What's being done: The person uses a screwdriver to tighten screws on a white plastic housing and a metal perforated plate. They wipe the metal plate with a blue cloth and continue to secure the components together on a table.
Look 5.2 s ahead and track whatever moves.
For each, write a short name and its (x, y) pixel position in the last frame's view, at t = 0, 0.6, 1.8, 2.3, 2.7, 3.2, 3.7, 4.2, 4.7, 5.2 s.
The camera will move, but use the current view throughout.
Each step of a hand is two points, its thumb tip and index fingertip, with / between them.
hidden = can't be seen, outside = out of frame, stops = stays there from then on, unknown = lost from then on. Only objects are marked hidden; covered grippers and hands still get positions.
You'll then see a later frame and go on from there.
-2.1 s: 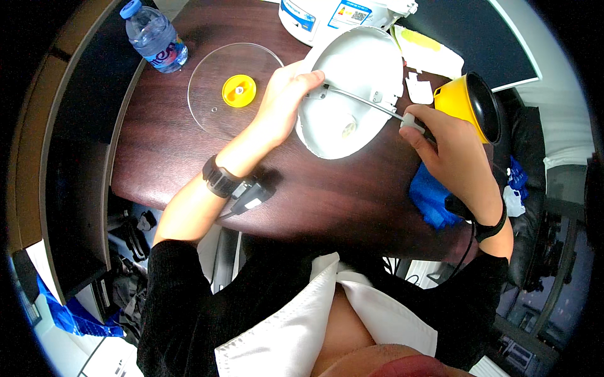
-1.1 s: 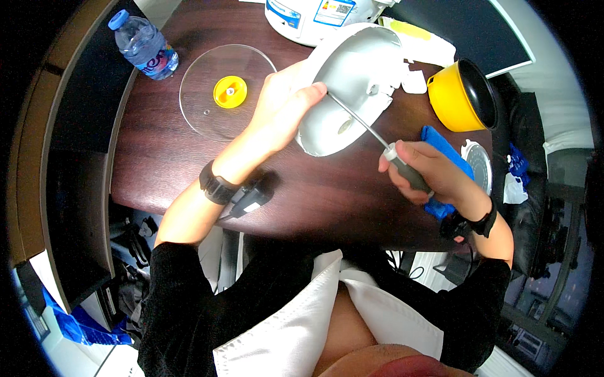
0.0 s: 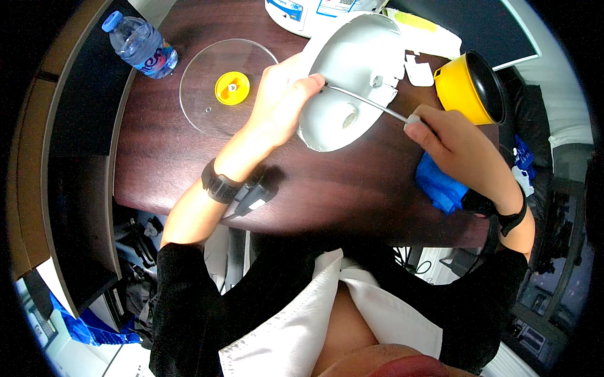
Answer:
white plastic rice cooker lid: (349, 81) (347, 74) (343, 68) (344, 69) (349, 68) (345, 67) (342, 68) (315, 61) (263, 78) (294, 105)
screwdriver with grey and white handle: (406, 120) (412, 134) (436, 128) (439, 119) (437, 115) (450, 110) (446, 152) (456, 142) (458, 164) (458, 164)
left hand: (318, 78)/(333, 64) (311, 72)/(323, 58) (304, 72)/(316, 59) (303, 73)/(314, 58) (309, 75)/(316, 62) (308, 76)/(315, 62) (298, 73)/(305, 56) (249, 57)/(261, 45) (176, 78)/(198, 59) (226, 94)/(245, 87)
right hand: (408, 129)/(423, 139) (401, 140)/(414, 147) (391, 134)/(401, 139) (391, 127)/(405, 135) (393, 122)/(405, 139) (391, 120)/(407, 129) (372, 148)/(374, 162) (399, 133)/(399, 133) (406, 74)/(412, 76) (402, 70)/(402, 72)

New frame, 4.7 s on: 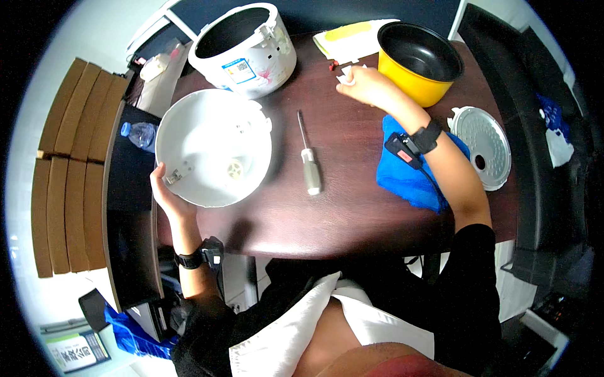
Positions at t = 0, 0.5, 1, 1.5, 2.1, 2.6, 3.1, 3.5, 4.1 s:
white plastic rice cooker lid: (213, 148) (247, 158) (265, 145) (263, 143) (280, 144) (287, 149) (292, 140) (289, 129) (174, 64)
left hand: (158, 166)/(173, 149) (193, 166)/(211, 156) (226, 161)/(233, 162) (213, 155)/(217, 147) (278, 175)/(252, 134) (284, 201)/(279, 152) (280, 163)/(265, 129) (268, 134)/(262, 120) (134, 53)/(138, 45)
right hand: (337, 89)/(350, 86) (339, 86)/(345, 87) (342, 89)/(349, 85) (342, 88)/(349, 89) (336, 87)/(343, 96) (335, 91)/(344, 100) (335, 95)/(345, 104) (334, 99)/(345, 107) (338, 97)/(350, 107)

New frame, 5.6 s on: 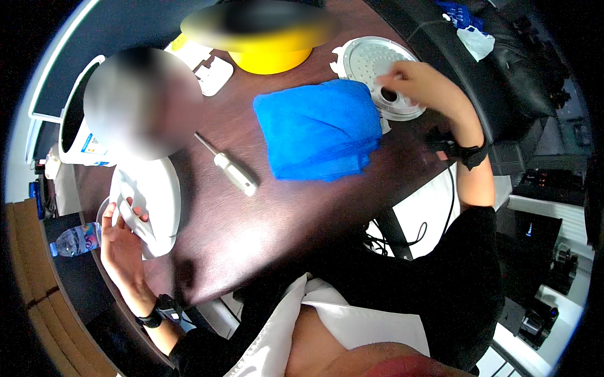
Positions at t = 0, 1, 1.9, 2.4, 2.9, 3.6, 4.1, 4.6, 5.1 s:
white plastic rice cooker lid: (146, 203) (124, 223) (120, 227) stops
round dimpled metal plate: (380, 78) (401, 72) (293, 78) (172, 200) (164, 192) (165, 200) (173, 202) (160, 211) (165, 205)
blue cloth: (318, 129) (318, 129) (318, 129) (323, 118) (342, 107) (196, 161) (212, 173) (208, 168) (216, 167)
left hand: (113, 219)/(118, 194) (111, 227)/(103, 217) (119, 225)/(133, 200) (130, 190)/(141, 183) (131, 188)/(140, 183) (126, 192)/(136, 178) (137, 191)/(146, 180) (130, 193)/(146, 178) (135, 188)/(150, 173)
right hand: (384, 83)/(398, 87) (433, 67)/(434, 73) (414, 56)/(403, 44) (269, 142)/(269, 100) (289, 110)/(289, 86) (153, 200)/(132, 192) (172, 217)/(160, 223) (169, 212)/(156, 218) (185, 225)/(172, 228)

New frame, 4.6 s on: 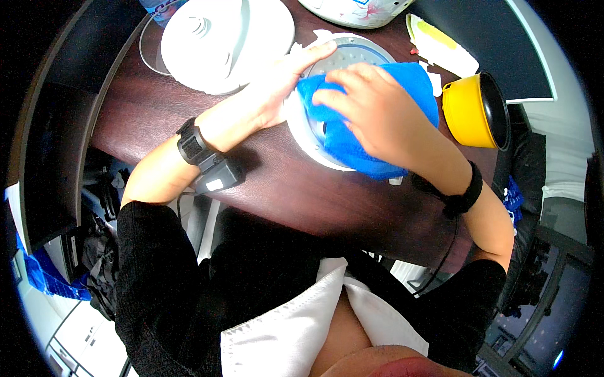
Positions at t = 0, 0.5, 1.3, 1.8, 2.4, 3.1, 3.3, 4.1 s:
round dimpled metal plate: (347, 102) (346, 102) (349, 106) (348, 104) (347, 109) (338, 98) stops
blue cloth: (370, 118) (373, 125) (371, 126) (374, 123) (379, 115) (405, 148) (377, 144) (362, 106)
left hand: (325, 45)/(344, 58) (320, 46)/(344, 59) (324, 50)/(343, 64) (325, 48)/(342, 63) (317, 46)/(336, 58) (308, 38)/(325, 47) (309, 37)/(326, 46) (304, 35)/(324, 43)
right hand: (345, 112)/(322, 95) (341, 138)/(320, 121) (334, 125)/(310, 106) (344, 116)/(321, 102) (352, 86)/(326, 68) (390, 149)/(367, 134) (357, 155)/(332, 143) (366, 128)/(370, 76)

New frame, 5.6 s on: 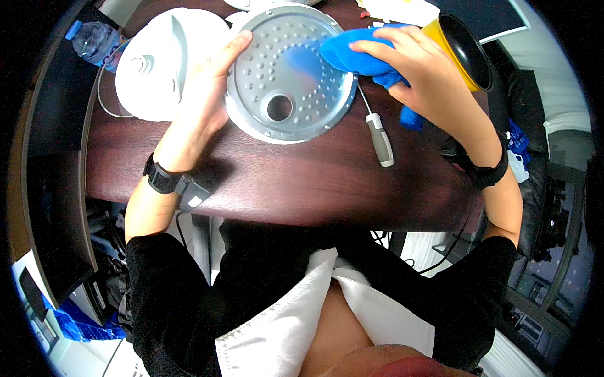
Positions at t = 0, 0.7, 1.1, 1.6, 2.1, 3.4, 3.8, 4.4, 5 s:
round dimpled metal plate: (290, 74) (285, 62) (265, 42) (280, 47) (281, 60) (309, 98) (286, 69) (276, 55) (287, 60)
blue cloth: (377, 61) (376, 97) (351, 70) (317, 73) (367, 85) (388, 67) (385, 81) (362, 119) (343, 42)
left hand: (246, 39)/(261, 39) (229, 30)/(248, 30) (194, 25)/(218, 12) (194, 23)/(217, 14) (202, 31)/(231, 23) (246, 46)/(264, 46) (212, 32)/(238, 31) (199, 27)/(229, 22) (203, 31)/(234, 26)
right hand: (390, 71)/(355, 48) (384, 110)/(356, 97) (333, 95)/(315, 87) (319, 113)/(276, 97) (351, 129)/(319, 115) (395, 81)/(370, 48) (389, 93)/(369, 58) (346, 143)/(323, 112) (334, 52)/(295, 18)

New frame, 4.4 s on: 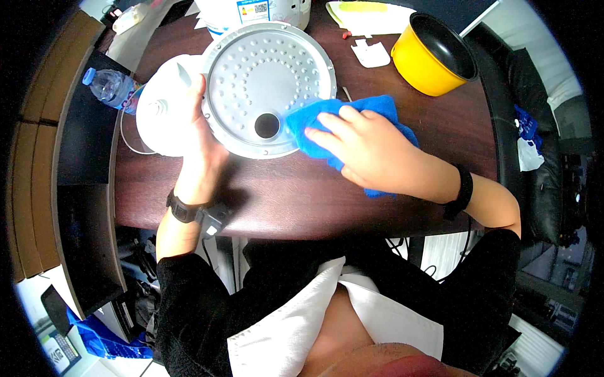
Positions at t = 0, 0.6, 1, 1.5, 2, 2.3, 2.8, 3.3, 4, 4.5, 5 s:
round dimpled metal plate: (268, 90) (278, 93) (271, 92) (264, 94) (265, 88) (273, 90) (273, 97) (279, 103) (269, 97) (259, 88) (268, 99)
blue cloth: (351, 134) (318, 69) (341, 135) (324, 87) (322, 133) (294, 84) (298, 110) (313, 79) (307, 100) (329, 116) (266, 120)
left hand: (199, 76)/(225, 66) (204, 78)/(230, 69) (200, 75)/(222, 67) (193, 77)/(217, 67) (196, 75)/(217, 66) (193, 79)/(221, 66) (196, 80)/(228, 69) (203, 78)/(239, 70) (199, 76)/(224, 68) (183, 72)/(208, 57) (201, 81)/(233, 71)
right hand: (341, 158)/(315, 134) (314, 79)/(274, 57) (352, 154)/(312, 135) (330, 102)/(303, 66) (337, 137)/(288, 111) (293, 81)/(255, 46) (288, 154)/(269, 142) (310, 94)/(261, 71) (310, 120)/(257, 103) (349, 132)/(305, 108) (268, 145)/(231, 127)

